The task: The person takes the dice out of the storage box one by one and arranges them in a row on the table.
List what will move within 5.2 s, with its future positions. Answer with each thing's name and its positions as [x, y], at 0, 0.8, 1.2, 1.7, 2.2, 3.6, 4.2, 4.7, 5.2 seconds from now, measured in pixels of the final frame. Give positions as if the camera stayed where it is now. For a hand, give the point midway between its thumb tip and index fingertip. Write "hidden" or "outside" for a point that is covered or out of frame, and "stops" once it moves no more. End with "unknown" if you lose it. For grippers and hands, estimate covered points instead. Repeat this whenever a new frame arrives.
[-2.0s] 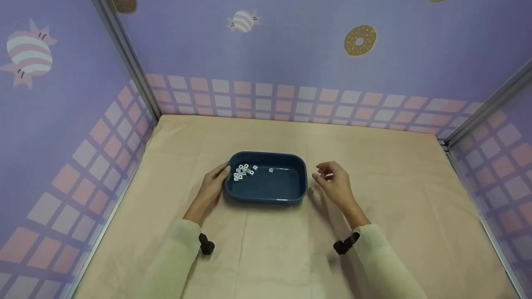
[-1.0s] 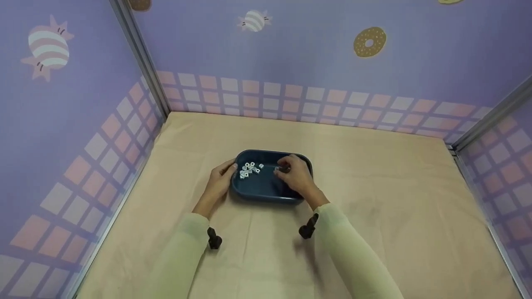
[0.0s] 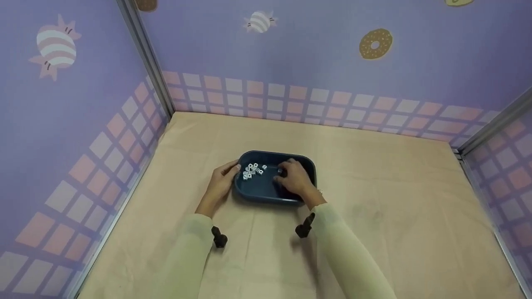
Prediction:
small white die: [280, 171] [279, 172] [279, 172] [281, 175] [279, 170] [323, 192] stops
right hand: [273, 169] [275, 169] [275, 168] [277, 171] [275, 166] [321, 189] stops

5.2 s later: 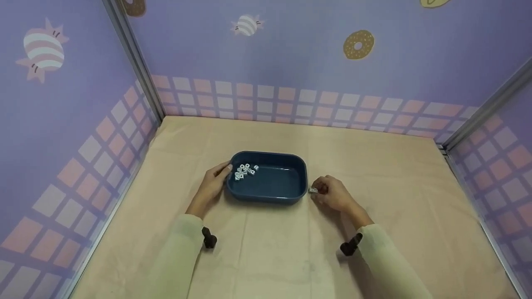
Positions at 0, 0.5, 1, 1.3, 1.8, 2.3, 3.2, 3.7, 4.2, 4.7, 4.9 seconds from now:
small white die: [253, 172] [253, 172] [253, 172] [253, 172] [253, 172] [252, 176] [254, 180] [253, 180] [255, 173] [289, 170] [309, 175]
right hand: [310, 187] [288, 164] [254, 165] [254, 168] [252, 172] [250, 175] [251, 178] [251, 178] [253, 172] [286, 168] [305, 174]

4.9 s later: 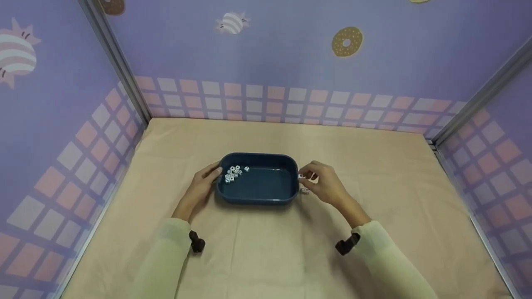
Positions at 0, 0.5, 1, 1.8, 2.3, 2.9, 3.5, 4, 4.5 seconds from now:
small white die: [300, 176] [313, 192] stops
right hand: [296, 174] [309, 190] [307, 190] [305, 190] [305, 189] [297, 167] [248, 161] [243, 164] [244, 175]

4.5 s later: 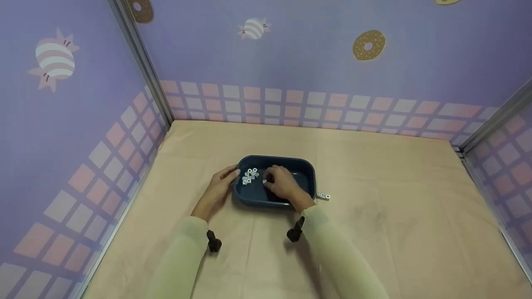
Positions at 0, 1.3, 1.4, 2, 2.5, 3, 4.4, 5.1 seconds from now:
small white die: [265, 181] [334, 193] stops
right hand: [261, 178] [330, 191] [331, 194] [328, 195] [325, 195] [324, 194] [275, 168] [251, 172]

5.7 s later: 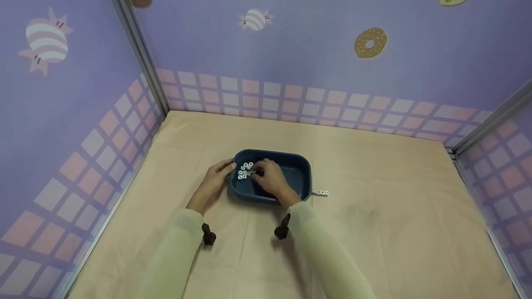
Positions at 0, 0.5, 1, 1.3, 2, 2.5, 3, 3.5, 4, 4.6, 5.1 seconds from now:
small white die: [253, 173] [256, 176] [255, 175] [255, 175] [264, 166] [321, 169] [336, 194] [332, 193] stops
right hand: [249, 170] [252, 173] [251, 172] [252, 171] [261, 162] [316, 167] [333, 193] [328, 191] [326, 191] stops

